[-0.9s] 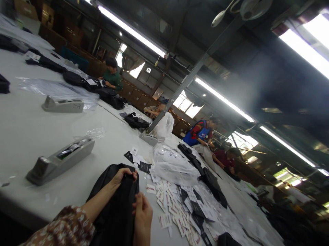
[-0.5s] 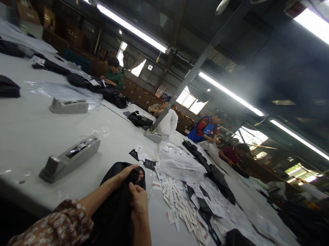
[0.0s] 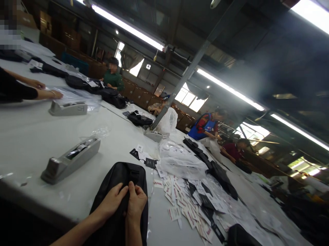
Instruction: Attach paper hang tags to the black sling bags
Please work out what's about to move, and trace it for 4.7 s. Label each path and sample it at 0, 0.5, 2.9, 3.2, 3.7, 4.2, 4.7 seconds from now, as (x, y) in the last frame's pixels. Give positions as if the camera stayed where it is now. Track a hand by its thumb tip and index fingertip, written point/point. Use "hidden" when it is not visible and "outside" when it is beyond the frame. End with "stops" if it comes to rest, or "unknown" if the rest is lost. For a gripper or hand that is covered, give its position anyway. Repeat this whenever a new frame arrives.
black sling bag: (118, 202) (119, 201) hidden (124, 191) (124, 193) (124, 205) (124, 205)
white serrated paper strip: hidden hidden (175, 184) (182, 181) (176, 181) (139, 187) (140, 196)
right hand: (131, 182)/(130, 188) (132, 176)/(134, 179) (178, 178)/(177, 179) (181, 174)/(182, 174) (177, 177)/(174, 180) (144, 191)/(139, 188) (153, 192)/(153, 188)

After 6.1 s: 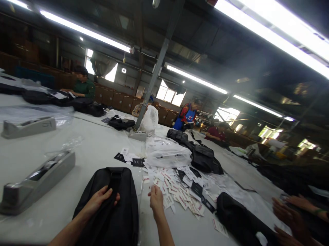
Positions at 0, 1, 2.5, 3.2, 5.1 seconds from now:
black sling bag: (111, 206) (93, 219) (95, 211) (98, 206) (104, 193)
white serrated paper strip: hidden (112, 200) (93, 182) (92, 182) (95, 176)
left hand: (116, 188)/(115, 190) (101, 184)/(99, 185) (97, 191)/(99, 192) (92, 178)/(93, 182) (89, 166)/(92, 168)
right hand: (152, 184)/(149, 190) (115, 208)/(113, 208) (100, 184)/(97, 187) (93, 181)/(95, 187) unknown

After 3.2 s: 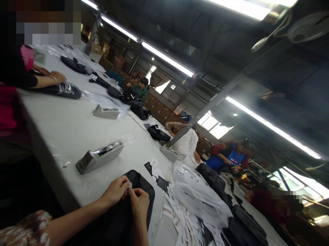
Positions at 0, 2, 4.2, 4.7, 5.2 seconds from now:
black sling bag: (123, 213) (130, 202) stops
white serrated paper strip: (129, 187) (131, 180) hidden hidden hidden
white hang tag with red logo: hidden hidden (184, 232) outside outside
left hand: (131, 182)/(129, 186) (130, 168)/(131, 171) unknown

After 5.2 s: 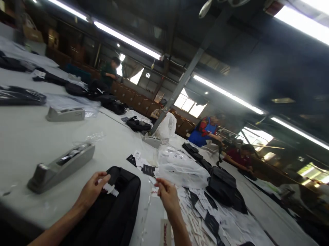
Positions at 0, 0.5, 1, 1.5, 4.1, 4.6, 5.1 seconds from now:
black sling bag: (108, 208) (101, 206) (101, 205) (117, 174) stops
white hang tag with red logo: (166, 233) (152, 215) (140, 200) (129, 186) hidden (120, 172) (119, 178)
right hand: (158, 180)/(157, 178) (130, 185)/(127, 183) (122, 179)/(119, 178) (138, 181)/(137, 176) unknown

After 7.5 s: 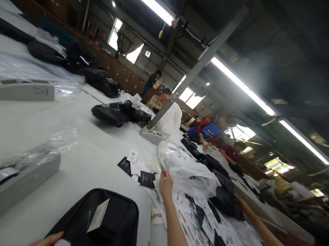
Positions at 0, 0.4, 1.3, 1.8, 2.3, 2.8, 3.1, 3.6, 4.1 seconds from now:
bunch of black and white hang tags: (128, 163) (140, 169) (206, 208) hidden hidden hidden hidden hidden hidden

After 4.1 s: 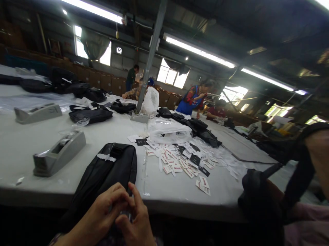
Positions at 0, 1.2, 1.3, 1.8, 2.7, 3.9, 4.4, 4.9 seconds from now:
black sling bag: (107, 178) (107, 178) (107, 178) (106, 170) (103, 167) stops
white hang tag with red logo: (112, 148) (112, 148) (112, 148) hidden hidden (105, 154) (103, 157) (103, 157)
bunch of black and white hang tags: (123, 217) hidden hidden hidden hidden hidden hidden (121, 169)
left hand: (127, 199)/(127, 207) (117, 180)/(121, 178) (104, 155)/(109, 151) (115, 152)/(114, 146) (110, 151)/(113, 149) (118, 145)/(117, 144) (117, 148)/(118, 145) (115, 149)/(116, 148)
right hand: (122, 213)/(131, 185) (127, 167)/(126, 168) (125, 163)/(124, 164) (119, 153)/(118, 155) (120, 150)/(120, 152) unknown

